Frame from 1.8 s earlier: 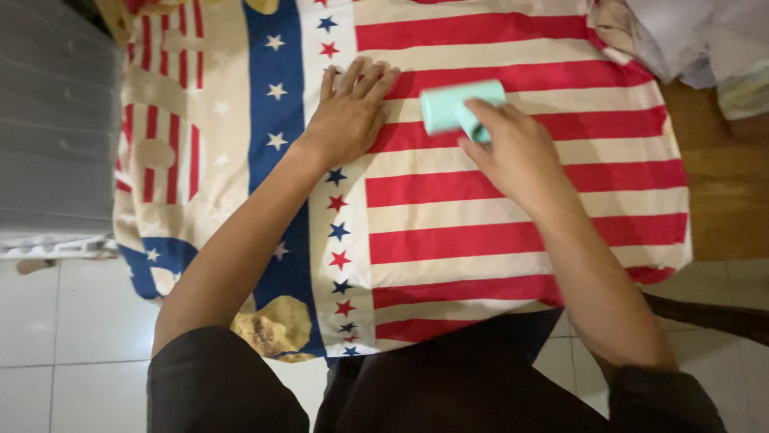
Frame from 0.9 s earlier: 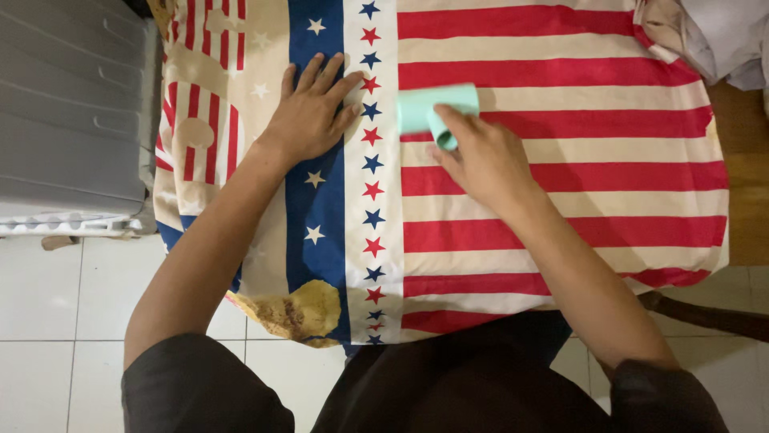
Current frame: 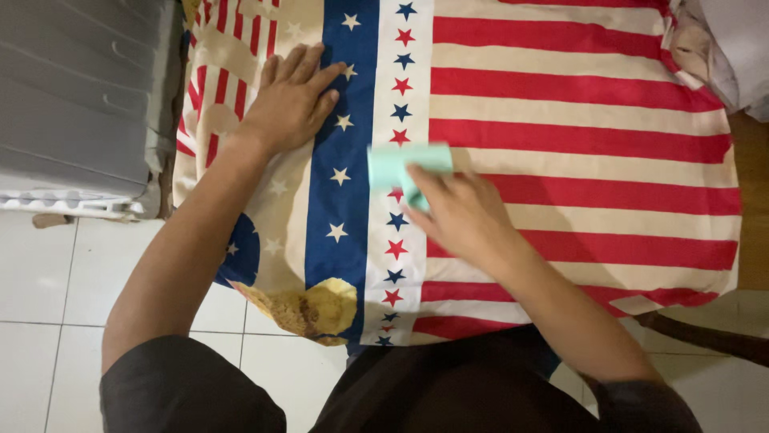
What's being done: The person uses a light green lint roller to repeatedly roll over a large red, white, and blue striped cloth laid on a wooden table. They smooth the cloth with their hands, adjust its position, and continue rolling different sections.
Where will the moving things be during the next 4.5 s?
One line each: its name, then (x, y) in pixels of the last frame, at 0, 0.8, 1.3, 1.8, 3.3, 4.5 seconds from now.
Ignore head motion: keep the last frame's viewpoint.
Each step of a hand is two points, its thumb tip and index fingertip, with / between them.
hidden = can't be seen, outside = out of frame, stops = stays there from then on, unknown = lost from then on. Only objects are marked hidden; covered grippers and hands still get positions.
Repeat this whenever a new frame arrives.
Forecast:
light green lint roller: (410, 166) (351, 145) (304, 192) (301, 223) (615, 259) outside
left hand: (336, 97)/(341, 65) (298, 96)/(311, 66) (292, 97)/(299, 75) (290, 91)/(296, 71) (494, 175)/(510, 145) (462, 189)/(476, 154)
right hand: (409, 209)/(414, 166) (376, 184)/(357, 152) (340, 225)/(311, 199) (339, 254)/(310, 229) (614, 294)/(630, 253) outside

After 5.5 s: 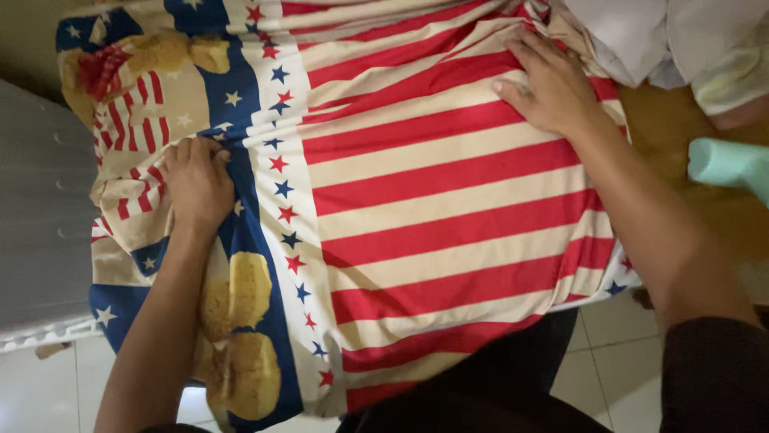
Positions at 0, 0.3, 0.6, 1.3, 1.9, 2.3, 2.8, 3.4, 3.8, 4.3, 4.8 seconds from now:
light green lint roller: (733, 165) (733, 165) (733, 165) (733, 165) (733, 165) (733, 165) (733, 165) (733, 165) (736, 166) (597, 189) (597, 190)
stars and stripes cloth: (354, 204) (364, 207) (358, 209) (372, 210) (375, 212) (387, 215) (406, 212) (403, 207) (359, 235) stops
left hand: (222, 156)/(217, 154) (236, 143)/(227, 139) (311, 194)/(302, 166) (406, 252)/(406, 223) (408, 251)/(407, 222) (411, 251)/(409, 222) (504, 212)/(515, 185) (528, 193)/(532, 157) (431, 203)/(426, 166) (424, 203)/(417, 166) (422, 202)/(415, 166)
right hand: (499, 88)/(513, 43) (502, 78)/(506, 45) (599, 224)/(607, 209) (673, 284)/(671, 291) (630, 288)/(632, 280) (698, 292)/(694, 280) (701, 257)/(706, 261) (765, 237)/outside (745, 210)/outside (626, 219)/(633, 185) (632, 219)/(631, 184)

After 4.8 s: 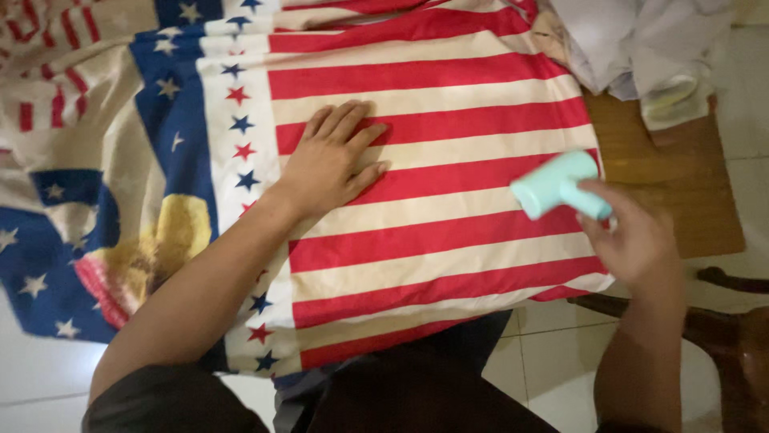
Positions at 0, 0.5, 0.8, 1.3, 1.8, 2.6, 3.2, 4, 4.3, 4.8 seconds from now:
light green lint roller: (554, 184) (496, 201) (466, 152) (409, 141) (345, 154) (308, 237) (257, 202) (264, 262) (316, 262) (417, 246)
left hand: (384, 168)/(383, 128) (378, 166)/(376, 128) (373, 167)/(370, 128) (282, 152)/(278, 110) (248, 151)/(237, 112) (225, 147)/(223, 106) (205, 138)/(209, 106) (189, 129)/(191, 95) (190, 129)/(190, 95) (208, 128)/(202, 92)
right hand: (581, 215)/(586, 182) (497, 238)/(508, 200) (491, 189)/(484, 152) (417, 184)/(417, 145) (367, 193)/(353, 156) (344, 260)/(311, 231) (256, 246)/(250, 203) (291, 300)/(261, 265) (341, 309)/(319, 274) (431, 290)/(425, 253)

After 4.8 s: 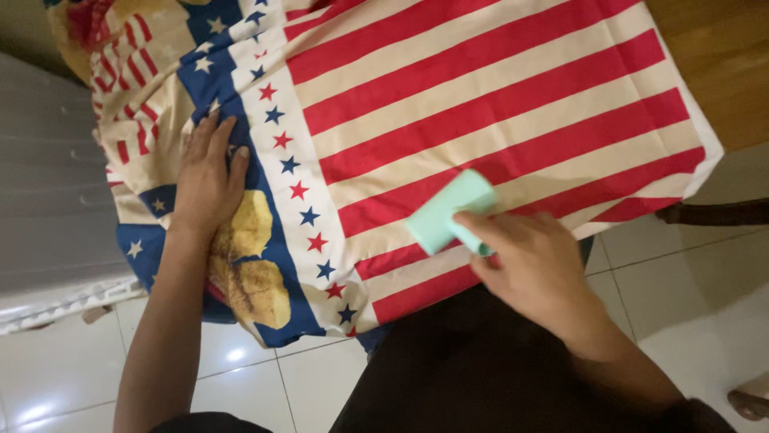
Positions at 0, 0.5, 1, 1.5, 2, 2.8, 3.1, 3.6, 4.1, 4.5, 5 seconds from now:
light green lint roller: (452, 212) (515, 191) (576, 160) (663, 134) (631, 155) (446, 162) (408, 217) (349, 233) (368, 209) (643, 98) (693, 56)
left hand: (242, 150)/(229, 120) (284, 159)/(274, 127) (345, 169)/(338, 132) (339, 172)/(331, 134) (336, 176)/(331, 137) (335, 178)/(326, 141) (334, 180)/(323, 141) (329, 184)/(321, 141) (317, 175)/(310, 140) (314, 181)/(309, 148) (270, 194)/(246, 165)
right hand: (474, 251)/(458, 215) (535, 229)/(528, 189) (586, 196)/(587, 155) (677, 166)/(681, 122) (659, 196)/(656, 156) (476, 203)/(467, 165) (433, 252)/(418, 216) (381, 265)/(359, 237) (397, 245)/(380, 214) (644, 132)/(663, 102) (699, 118)/(713, 93)

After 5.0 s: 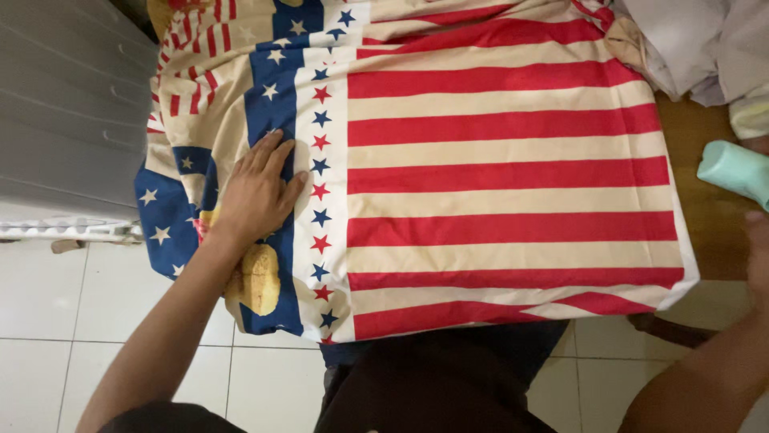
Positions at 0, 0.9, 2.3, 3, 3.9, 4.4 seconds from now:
stars and stripes cloth: (402, 168) (404, 170) (408, 138) (399, 131) (399, 162) (391, 139)
left hand: (305, 175)/(290, 141) (292, 121)/(288, 117) (298, 80)/(292, 76) (290, 4)/outside (328, 272)/(321, 182) (361, 265)/(376, 177)
right hand: (727, 221)/(745, 201) (548, 161)/(569, 118) (535, 75)/(558, 42) (524, 2)/outside (558, 167)/(583, 126) (683, 187)/(719, 161)

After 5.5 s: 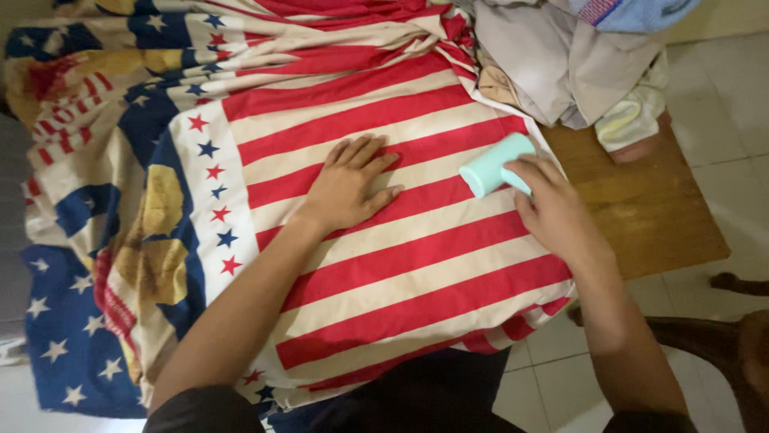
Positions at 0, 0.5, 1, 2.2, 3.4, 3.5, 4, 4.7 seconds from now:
light green lint roller: (497, 165) (504, 159) (510, 144) (436, 153) (361, 194) (379, 236) (358, 156) (334, 237)
left hand: (396, 192)/(393, 156) (397, 190)/(395, 156) (396, 191)/(394, 157) (364, 175)/(374, 158) (262, 180)/(268, 151) (259, 177)/(263, 148) (246, 173)/(246, 141) (216, 175)/(218, 150)
right hand: (519, 197)/(512, 169) (527, 183)/(523, 154) (503, 173)/(517, 146) (427, 202)/(432, 165) (372, 245)/(359, 212) (386, 277)/(369, 242) (360, 202)/(350, 170) (342, 273)/(321, 242)

